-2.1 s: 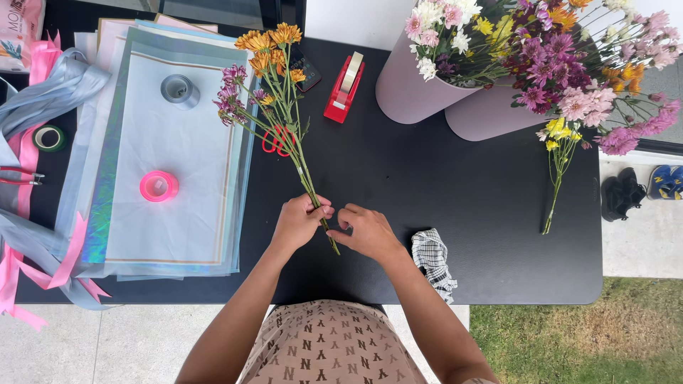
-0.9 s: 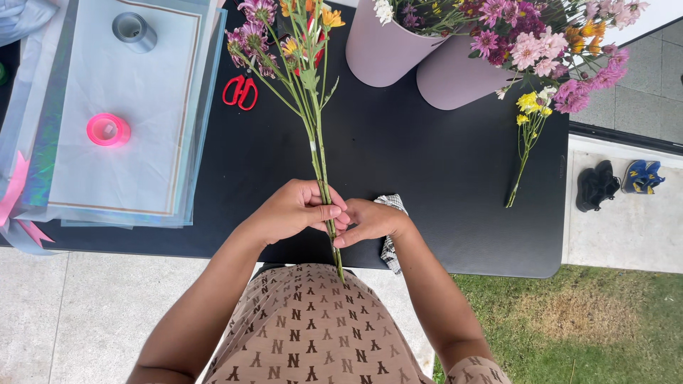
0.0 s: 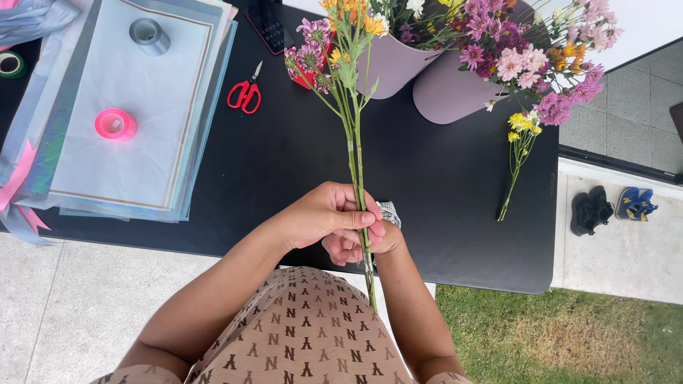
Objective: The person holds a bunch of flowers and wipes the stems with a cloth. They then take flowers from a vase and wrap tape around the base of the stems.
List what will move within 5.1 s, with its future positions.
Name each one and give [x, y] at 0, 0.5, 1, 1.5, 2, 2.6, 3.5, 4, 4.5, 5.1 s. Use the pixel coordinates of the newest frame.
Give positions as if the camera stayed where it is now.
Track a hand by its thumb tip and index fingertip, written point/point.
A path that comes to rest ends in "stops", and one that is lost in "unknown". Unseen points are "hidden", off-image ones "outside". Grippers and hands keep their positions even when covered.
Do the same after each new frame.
orange and purple flower bunch: [351, 126] [358, 117] [362, 119] [337, 102] [325, 93] [293, 73] [276, 82] [280, 83] [279, 80] [296, 85]
left hand: [374, 223]/[378, 218] [382, 224]/[387, 221] [385, 218]/[388, 214] [380, 198]/[385, 195] [376, 182]/[381, 179] [375, 156]/[380, 154] [360, 160]/[363, 161] [349, 166]/[353, 166] [345, 164]/[349, 163] [343, 176]/[348, 177]
right hand: [350, 251]/[340, 247] [347, 236]/[337, 232] [354, 246]/[343, 237] [359, 240]/[357, 236] [359, 229]/[358, 221] [392, 212]/[372, 203] [376, 199]/[370, 193] [388, 195]/[374, 186] [349, 194]/[360, 183] [350, 195]/[349, 195]

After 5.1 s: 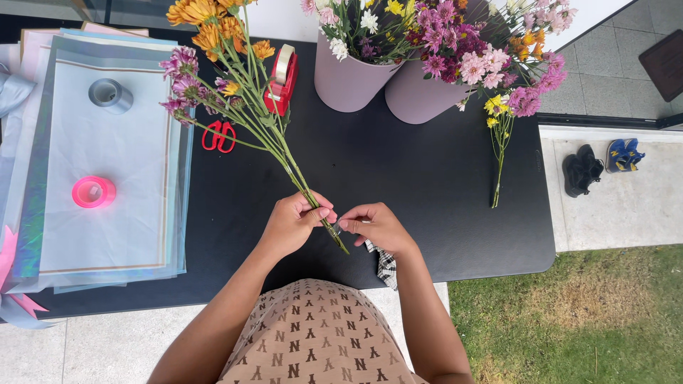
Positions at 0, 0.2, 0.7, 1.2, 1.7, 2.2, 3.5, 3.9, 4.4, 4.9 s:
orange and purple flower bunch: [263, 128] [280, 133] [295, 137] [275, 129] [251, 125] [253, 126] [275, 140] [374, 161] [557, 150] [508, 121]
left hand: [328, 209]/[333, 208] [335, 219]/[339, 218] [344, 225]/[349, 224] [338, 214]/[342, 212] [328, 193]/[331, 190] [328, 202]/[330, 198] [328, 227]/[332, 224] [400, 256]/[407, 238] [469, 242]/[466, 235] [431, 221]/[426, 218]
right hand: [339, 224]/[338, 223] [339, 237]/[337, 238] [346, 251]/[343, 261] [320, 241]/[313, 236] [324, 236]/[349, 215] [330, 228]/[337, 221] [324, 243]/[317, 251] [385, 259]/[380, 262] [520, 228]/[514, 226] [495, 179]/[492, 181]

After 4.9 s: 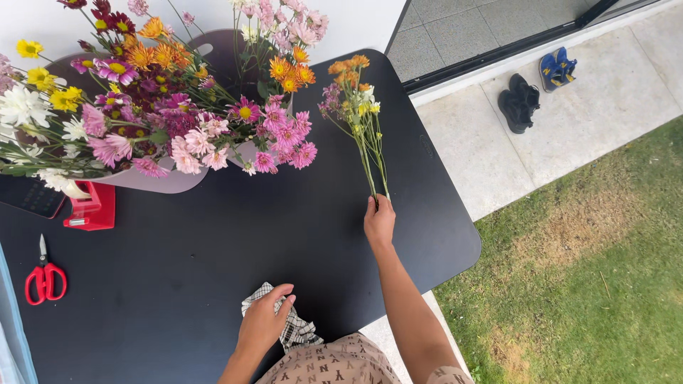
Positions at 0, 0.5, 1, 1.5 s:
orange and purple flower bunch: [360, 130] [343, 134] [347, 138] [349, 140]
left hand: [290, 297]/[292, 289] [285, 287]/[285, 280] [281, 284]/[281, 277] [284, 292]/[284, 283]
right hand: [373, 198]/[373, 199] [362, 188]/[364, 186] [364, 191]/[367, 185] [358, 199]/[372, 189]

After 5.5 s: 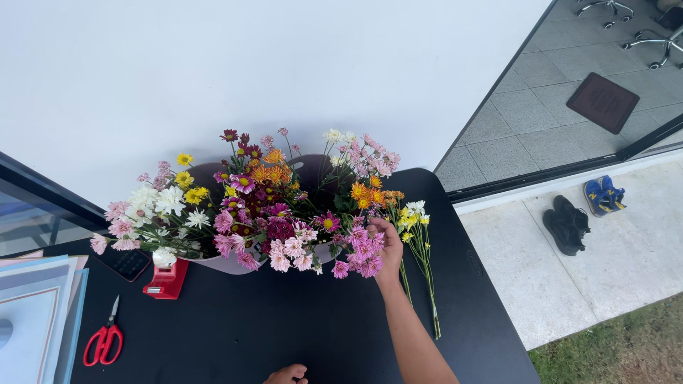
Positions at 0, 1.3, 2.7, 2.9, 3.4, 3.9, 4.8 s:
pink-purple chrysanthemum stem: [363, 251] [369, 223] [339, 108] [331, 108] [276, 70] [155, 103] [133, 191]
left hand: [307, 378]/[305, 368] [295, 361]/[296, 350] [343, 162]/[335, 157] [332, 162]/[334, 160] [304, 131]/[320, 123] [288, 148]/[285, 129] [253, 166]/[257, 163]
right hand: [370, 229]/[370, 220] [348, 201]/[347, 188] [351, 89]/[353, 92] [322, 102]/[339, 83] [343, 152]/[350, 135] [310, 156]/[312, 152] [303, 183]/[312, 144]

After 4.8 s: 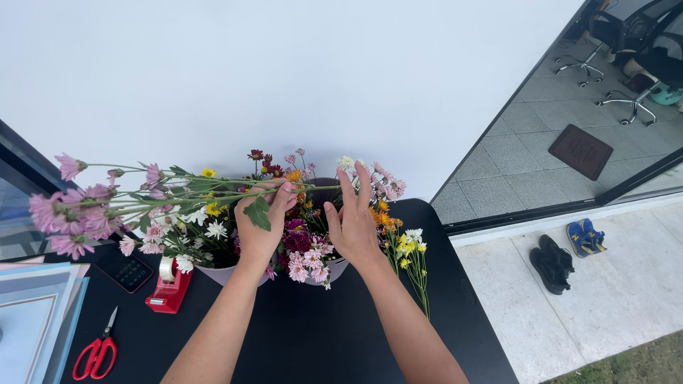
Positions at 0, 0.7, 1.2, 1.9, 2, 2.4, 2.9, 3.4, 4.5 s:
pink-purple chrysanthemum stem: [181, 197] [195, 187] [195, 184] [195, 170] [190, 171] [180, 193] outside outside outside
left hand: [288, 183]/[288, 181] [295, 189]/[293, 192] [297, 194]/[299, 189] [302, 185]/[297, 190] [299, 186]/[293, 190] [293, 192]/[289, 194] [207, 291]/[226, 291] outside outside
right hand: [329, 202]/[339, 168] [339, 213]/[335, 181] [338, 218]/[326, 185] [336, 213]/[334, 177] [342, 213]/[342, 174] [349, 221]/[345, 195] outside/[311, 374] outside outside

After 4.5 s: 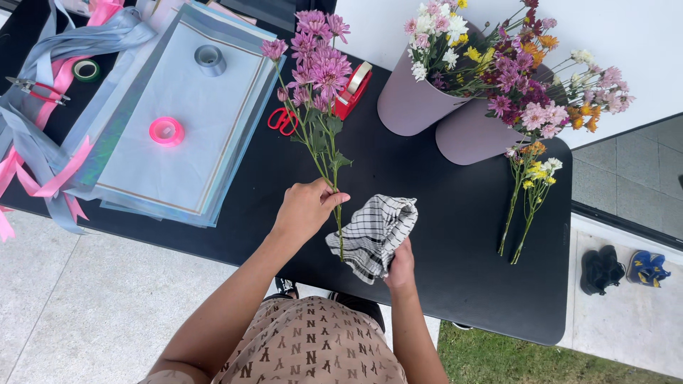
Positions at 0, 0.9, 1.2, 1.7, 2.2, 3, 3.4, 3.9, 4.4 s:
pink-purple chrysanthemum stem: [317, 126] [321, 117] [319, 115] [313, 104] [308, 101] [321, 106] [331, 109] [337, 106] [335, 102]
black and white checkered cloth: [371, 235] [340, 229] [341, 225] [337, 228] [339, 233] [344, 238] [340, 247] [339, 252] [332, 254]
left hand: [342, 196]/[332, 198] [343, 186]/[335, 190] [336, 178]/[328, 183] [342, 179]/[335, 182] [343, 175]/[334, 168] [342, 210]/[348, 208] [339, 209]/[349, 210] [347, 214]/[353, 210] [340, 216]/[351, 215]
right hand: [391, 233]/[388, 218] [347, 216]/[349, 195] [363, 222]/[367, 211] [341, 224]/[345, 203] [350, 232]/[347, 216] [346, 243]/[350, 223] [342, 249]/[340, 233] [348, 247]/[348, 235] [342, 245]/[344, 233]

